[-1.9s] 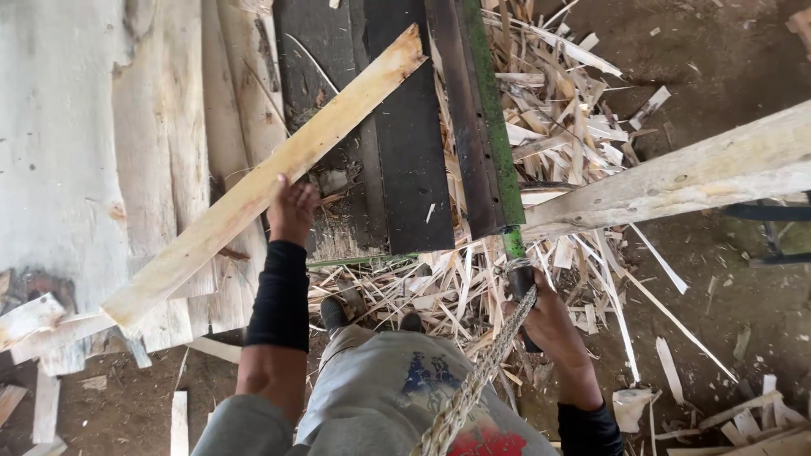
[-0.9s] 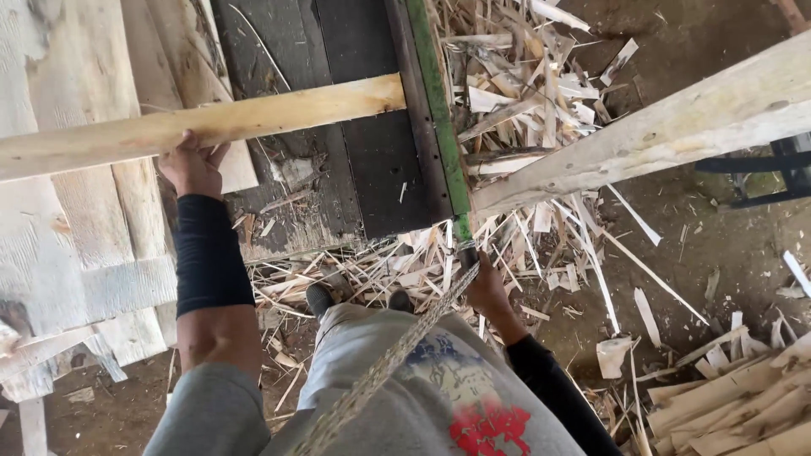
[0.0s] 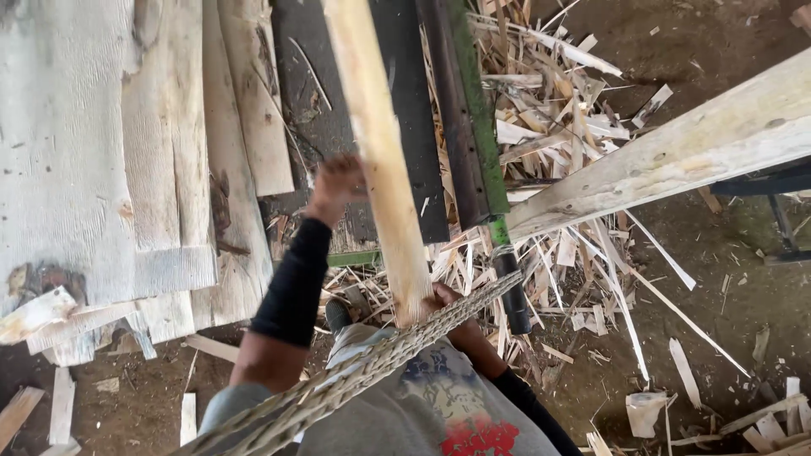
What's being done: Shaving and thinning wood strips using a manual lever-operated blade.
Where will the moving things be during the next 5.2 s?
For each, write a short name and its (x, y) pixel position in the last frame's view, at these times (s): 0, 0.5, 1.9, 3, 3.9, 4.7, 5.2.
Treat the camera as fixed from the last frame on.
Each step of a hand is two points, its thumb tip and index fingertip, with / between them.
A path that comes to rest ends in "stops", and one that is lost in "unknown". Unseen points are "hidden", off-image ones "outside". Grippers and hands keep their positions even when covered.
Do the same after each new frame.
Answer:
narrow yellowish wood strip: (378, 146) (416, 129) (427, 116) (417, 132) (386, 157) (195, 155) outside
green lever blade with black handle: (469, 120) (469, 120) (474, 123) (468, 125) (350, 139) stops
left hand: (335, 151)/(360, 159) (423, 244)/(402, 204) (426, 182)/(413, 152) (410, 205)/(396, 170) (409, 286)/(410, 285) (278, 330)/(285, 331) outside
right hand: (423, 302)/(419, 294) (531, 266)/(512, 253) (501, 288)/(509, 258) (493, 299)/(499, 271) (439, 282)/(436, 286) (398, 327)/(402, 316) (343, 348)/(340, 341)

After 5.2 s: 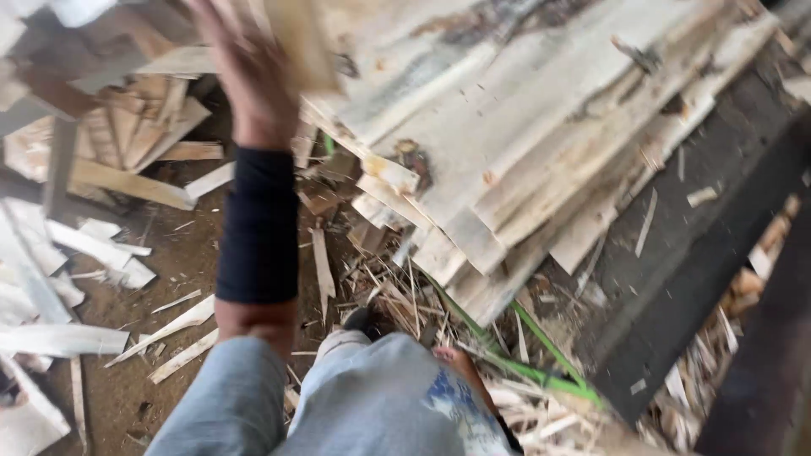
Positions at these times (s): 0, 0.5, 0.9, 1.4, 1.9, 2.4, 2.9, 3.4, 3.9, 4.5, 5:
knotty wood veneer strip: (596, 137) (596, 137) (596, 137) (607, 107) (621, 219) (620, 279) (675, 359) (685, 375) (686, 365) (671, 347) (663, 333)
green lever blade with black handle: (773, 342) (773, 342) (773, 342) (773, 342) (773, 342) (773, 342) (773, 342) (773, 342) (773, 342) outside outside
left hand: (196, 22)/outside (445, 233)/(439, 199) (505, 224)/(504, 182) (501, 193)/(507, 186) (485, 286)/(502, 275) (536, 285)/(540, 286) (575, 347)/(578, 332) (560, 354)/(565, 349) (577, 384)/(575, 357) (554, 386)/(551, 357) (548, 377)/(549, 349)
right hand: (435, 359)/(432, 350) (443, 325)/(442, 317) (443, 329)/(444, 322) (466, 349)/(466, 341) (533, 320)/(525, 310) (538, 359)/(551, 346) (579, 439)/(583, 422) outside/(594, 440) (578, 446)/(572, 443) outside outside

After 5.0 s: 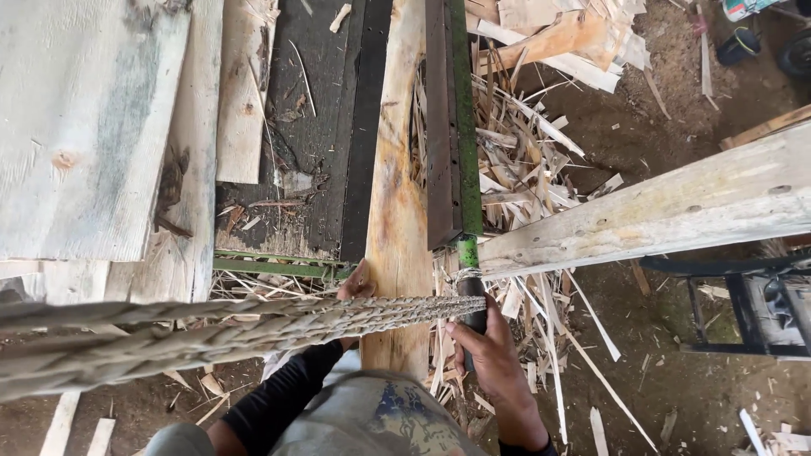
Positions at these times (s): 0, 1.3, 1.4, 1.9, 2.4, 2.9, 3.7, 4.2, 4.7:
knotty wood veneer strip: (395, 184) (406, 202) (404, 199) (405, 193) (404, 194) (409, 169) (403, 176) (380, 160) (282, 191)
green lever blade with black handle: (452, 133) (443, 160) (438, 157) (441, 163) (442, 170) (446, 173) (438, 175) (443, 152) (446, 151)
left hand: (373, 286)/(364, 262) (390, 285)/(382, 268) (394, 287)/(383, 269) (396, 261)/(386, 244) (395, 259)/(387, 238) (402, 212)/(390, 187) (398, 212)/(384, 185) (358, 210)/(361, 201) (286, 228)/(250, 201)
right hand: (447, 324)/(468, 288) (446, 335)/(463, 305) (439, 336)/(454, 306) (447, 336)/(467, 303) (447, 331)/(461, 299) (451, 327)/(467, 295) (438, 326)/(453, 298) (442, 324)/(458, 298) (449, 321)/(465, 295)

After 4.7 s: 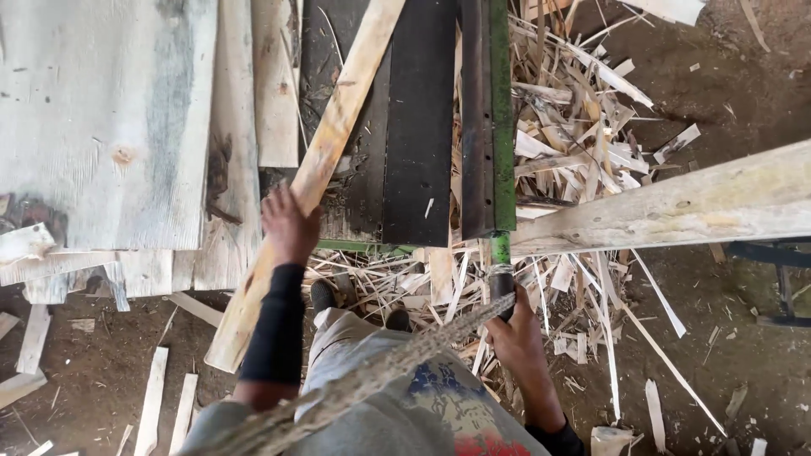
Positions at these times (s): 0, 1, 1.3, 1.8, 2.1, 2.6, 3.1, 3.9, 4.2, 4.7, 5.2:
knotty wood veneer strip: (314, 171) (244, 171) (255, 168) (239, 167) (256, 135) (264, 133) (244, 145) (313, 177) (327, 187) (322, 196) (340, 192)
green lever blade with black handle: (488, 127) (456, 115) (458, 109) (456, 107) (461, 137) (494, 148) (476, 157) (466, 136) stops
left hand: (320, 210)/(283, 182) (280, 177)/(289, 175) (271, 158)/(287, 167) (243, 178)/(244, 176) (245, 141)/(239, 136) (253, 142)/(245, 136) (238, 155)/(239, 146) (340, 161)/(318, 143) (366, 167)/(337, 144) (328, 179)/(277, 159) (317, 149)/(308, 130)
right hand: (487, 311)/(504, 283) (480, 307)/(499, 289) (481, 308)/(501, 290) (477, 305)/(495, 285) (473, 305)/(490, 283) (507, 306)/(515, 290) (483, 304)/(492, 298) (433, 346)/(438, 349) (444, 360)/(440, 358) (472, 380)/(471, 371) (469, 370)/(472, 365)

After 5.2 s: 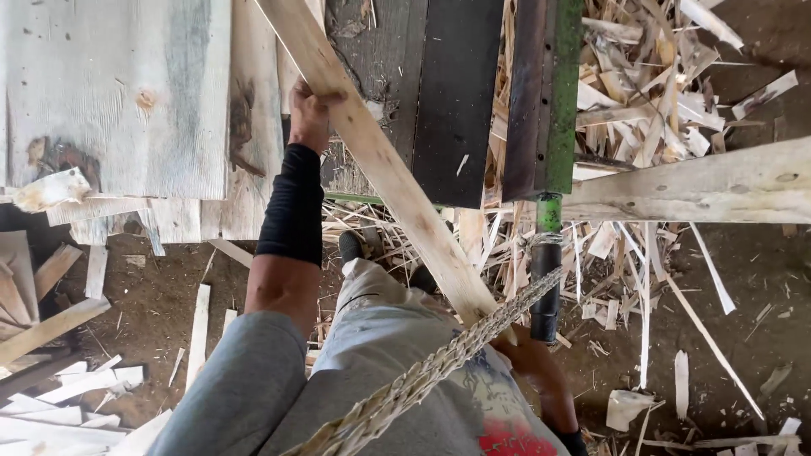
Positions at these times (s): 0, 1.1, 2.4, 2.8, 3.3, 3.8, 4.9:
knotty wood veneer strip: (367, 146) (396, 130) (471, 119) (477, 98) (480, 68) (484, 63) (485, 62)
green lever blade with black handle: (542, 101) (542, 101) (542, 101) (542, 101) (547, 75) (536, 79) (530, 85)
left hand: (344, 96)/(334, 72) (388, 75)/(383, 24) (454, 216)/(441, 171) (461, 201)/(446, 156) (462, 154)/(450, 112) (467, 134)/(460, 90) (466, 123)/(459, 79)
right hand: (494, 341)/(498, 335) (476, 334)/(482, 332) (452, 243)/(450, 234) (582, 272)/(556, 246) (522, 296)/(557, 239) (516, 285)/(549, 236) (512, 276)/(548, 231)

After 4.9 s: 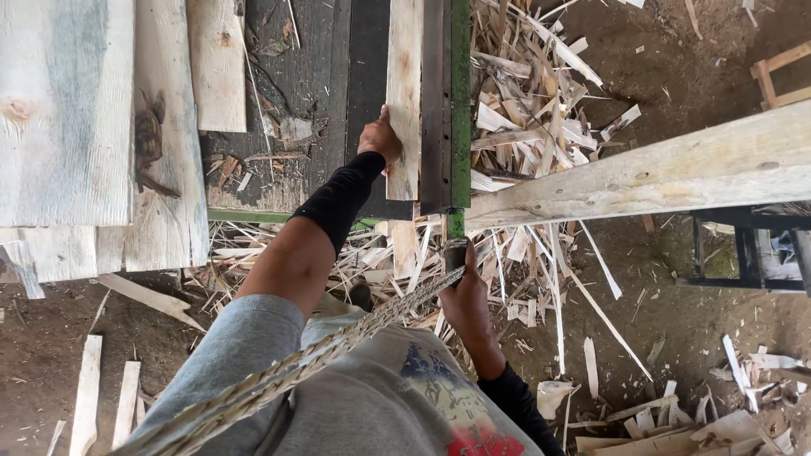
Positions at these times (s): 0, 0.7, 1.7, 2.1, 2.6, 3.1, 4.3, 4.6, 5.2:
knotty wood veneer strip: (404, 89) (400, 115) (394, 97) (369, 113) (315, 156) (256, 198) (178, 245) (181, 245) (205, 244)
green lever blade with black handle: (446, 108) (432, 112) (448, 100) (468, 105) (381, 213) stops
left hand: (391, 144)/(382, 104) (386, 152)/(377, 114) (382, 162)/(370, 141) (351, 207)/(357, 201) (266, 308)/(272, 304) (208, 308)/(208, 286) (134, 342)/(110, 360) (141, 345)/(127, 356) (152, 348)/(146, 353)
right hand: (446, 284)/(473, 239) (432, 292)/(458, 260) (443, 292)/(456, 259) (453, 283)/(459, 261) (360, 245)/(371, 227) (278, 205)/(279, 193) (229, 220)/(233, 201) (232, 214)/(234, 209) (259, 208)/(259, 211)

